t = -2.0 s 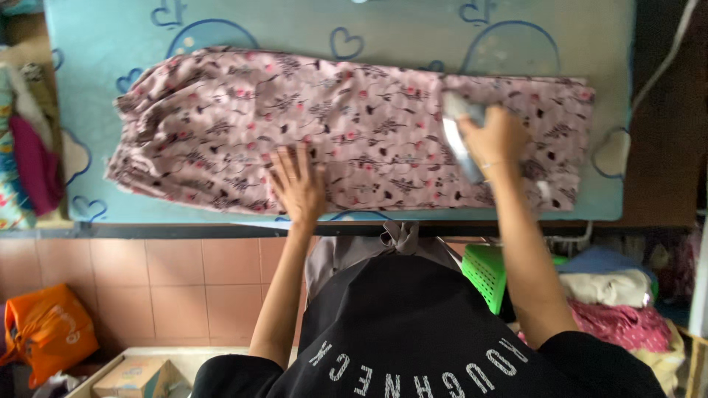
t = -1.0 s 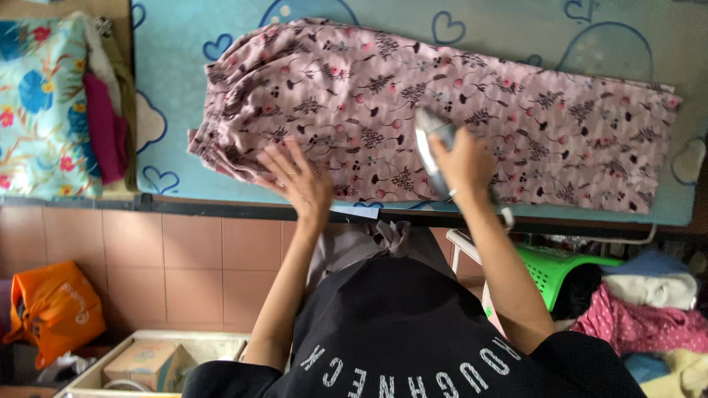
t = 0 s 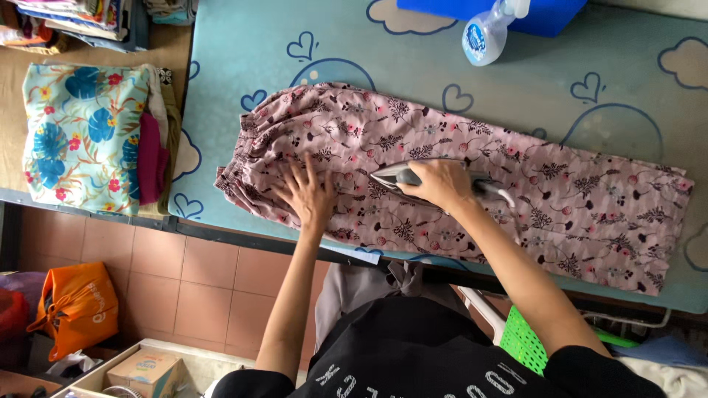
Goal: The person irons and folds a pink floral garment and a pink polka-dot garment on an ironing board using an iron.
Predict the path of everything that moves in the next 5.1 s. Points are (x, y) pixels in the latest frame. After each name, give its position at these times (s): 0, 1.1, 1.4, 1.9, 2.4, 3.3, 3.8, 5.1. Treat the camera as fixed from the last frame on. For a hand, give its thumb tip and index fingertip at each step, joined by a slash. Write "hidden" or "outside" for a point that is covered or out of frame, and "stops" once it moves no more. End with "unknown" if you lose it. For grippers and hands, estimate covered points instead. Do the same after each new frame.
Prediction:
grey and white iron: (418, 180) (332, 99) (341, 120) (496, 174) (322, 166) (289, 205) (335, 223) (680, 245)
left hand: (331, 172)/(307, 153) (266, 115)/(259, 100) (294, 131)/(297, 116) (348, 173)/(344, 144) (254, 143)/(241, 139) (246, 172)/(236, 156) (249, 170)/(239, 155) (506, 234)/(519, 206)
right hand: (400, 182)/(416, 177) (311, 101)/(332, 94) (318, 110)/(340, 109) (499, 147)/(508, 162) (300, 158)/(318, 155) (261, 218)/(276, 205) (307, 226)/(330, 221) (678, 216)/(699, 238)

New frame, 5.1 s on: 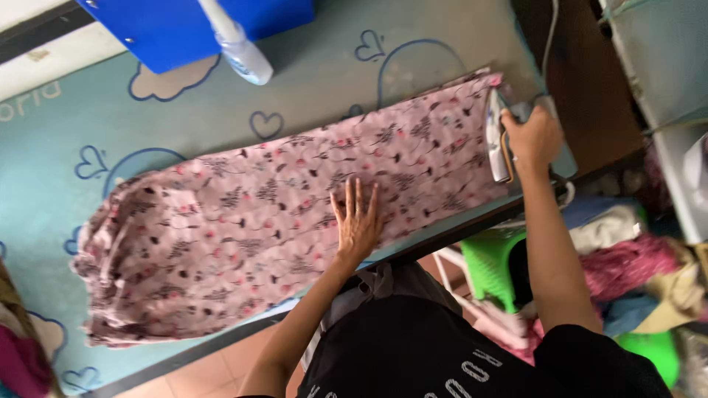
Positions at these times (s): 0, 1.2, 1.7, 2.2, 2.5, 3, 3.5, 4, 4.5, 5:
grey and white iron: (520, 135) (509, 24) stops
pink floral pants: (297, 210) (297, 210) (297, 210) (297, 210) (297, 210) (306, 204) (289, 217) (241, 248) (225, 241) (207, 244)
left hand: (385, 214)/(378, 185) (380, 136)/(368, 114) (363, 122)/(359, 121) (374, 132)/(373, 111) (425, 180)/(403, 154) (494, 184)/(498, 175) (466, 188)/(478, 163) (271, 283)/(264, 264) (141, 348)/(161, 345) (186, 316)/(142, 325)
right hand: (505, 112)/(530, 120) (536, 25)/(553, 14) (486, 83)/(488, 81) (496, 90)/(505, 82) (482, 145)/(511, 132) (475, 100)/(470, 82) (451, 100)/(461, 88) (243, 155)/(237, 145) (99, 238)/(103, 235) (193, 237)/(181, 227)

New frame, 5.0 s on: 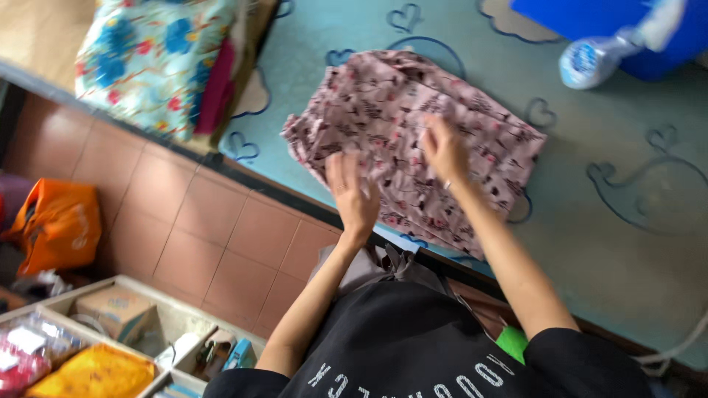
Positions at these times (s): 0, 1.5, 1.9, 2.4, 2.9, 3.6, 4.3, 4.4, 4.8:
pink floral pants: (415, 146) (409, 151) (451, 164) (505, 186) (454, 167) (460, 176) stops
left hand: (370, 178)/(353, 154) (472, 244)/(475, 229) (503, 269)/(512, 254) (551, 271)/(539, 284) (396, 201)/(399, 205) (462, 185)/(452, 155) (463, 182)/(461, 152) (447, 196)/(443, 165) (415, 173)/(399, 147)
right hand: (424, 132)/(424, 118) (536, 144)/(516, 133) (598, 169)/(567, 150) (635, 172)/(629, 159) (465, 91)/(478, 96) (461, 165)/(463, 144) (466, 180)/(492, 164) (466, 209)/(494, 194) (489, 224)/(516, 219)

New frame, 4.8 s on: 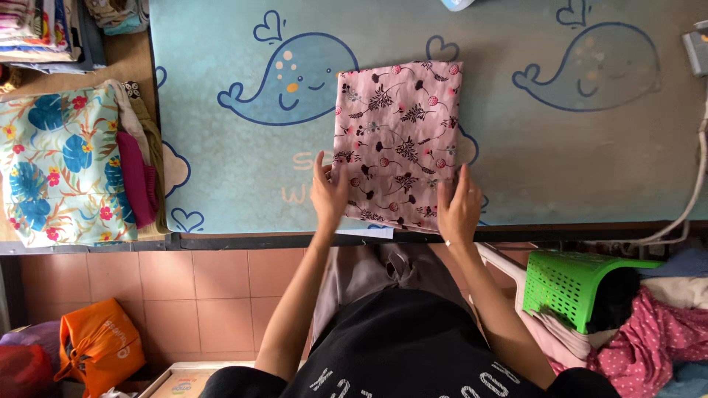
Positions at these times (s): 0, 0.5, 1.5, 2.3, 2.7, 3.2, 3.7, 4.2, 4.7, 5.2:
pink floral pants: (396, 146) (398, 149) (268, 164) (226, 176) (81, 153) (68, 159) stops
left hand: (349, 168)/(322, 152) (353, 155)/(342, 175) (201, 174)/(204, 185) (170, 184)/(172, 167) (3, 178)/outside outside/(7, 188) (1, 203)/(11, 204) (33, 171)/(9, 141) (24, 179)/outside (20, 190)/(1, 178)
right hand: (439, 182)/(462, 165) (438, 169)/(448, 171) (288, 178)/(313, 157) (228, 176)/(257, 150) (71, 151)/(105, 116) (76, 168)/(110, 152) (92, 186)/(118, 171) (57, 186)/(67, 157) (101, 184)/(111, 158) (126, 189)/(143, 174)

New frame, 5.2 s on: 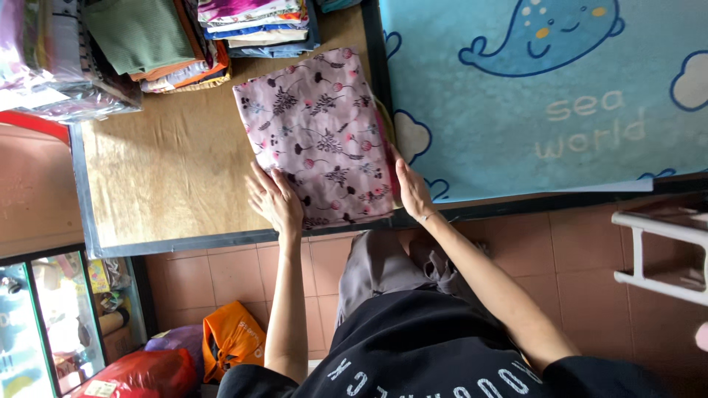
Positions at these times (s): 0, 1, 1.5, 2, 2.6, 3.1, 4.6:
pink polka-dot pants: hidden outside outside outside outside outside (622, 112)
left hand: (276, 172)/(254, 162) (510, 246)/(498, 240) (653, 247)/(640, 239) outside outside outside (599, 21)/(597, 9)
right hand: (399, 155)/(391, 144) (588, 327)/(579, 330) outside outside outside outside outside

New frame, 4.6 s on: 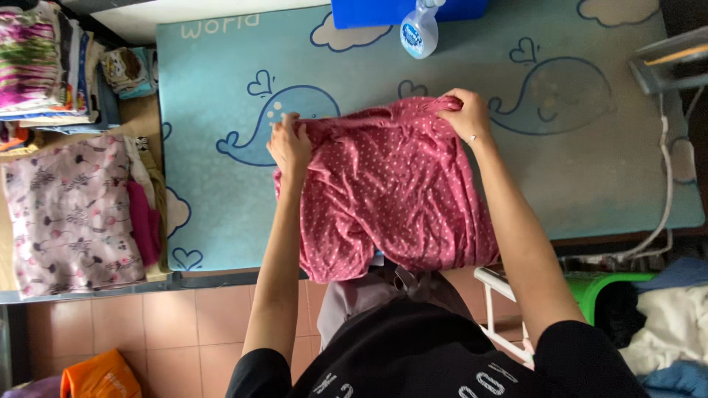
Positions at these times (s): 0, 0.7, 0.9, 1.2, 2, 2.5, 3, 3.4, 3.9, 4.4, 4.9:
pink polka-dot pants: (382, 188) (377, 192) (382, 187) (381, 184) (403, 196) (382, 164) (380, 191) (386, 192) (388, 192) (385, 209) (384, 205)
left hand: (304, 124)/(300, 115) (401, 103)/(394, 107) (401, 71)/(398, 70) (411, 60)/(413, 57) (358, 131)/(350, 115) (271, 79)/(274, 70) (305, 199)/(301, 189) (341, 200)/(336, 187) (322, 189)/(322, 179) (311, 181)/(325, 179) (314, 168)/(306, 169)
right hand: (437, 112)/(439, 95) (434, 119)/(437, 110) (426, 114)/(431, 104) (417, 115)/(421, 98) (452, 110)/(460, 96) (445, 57)/(435, 56) (438, 155)/(426, 141) (415, 187)/(414, 172) (416, 184)/(408, 166) (425, 177)/(420, 164) (420, 173)/(422, 157)

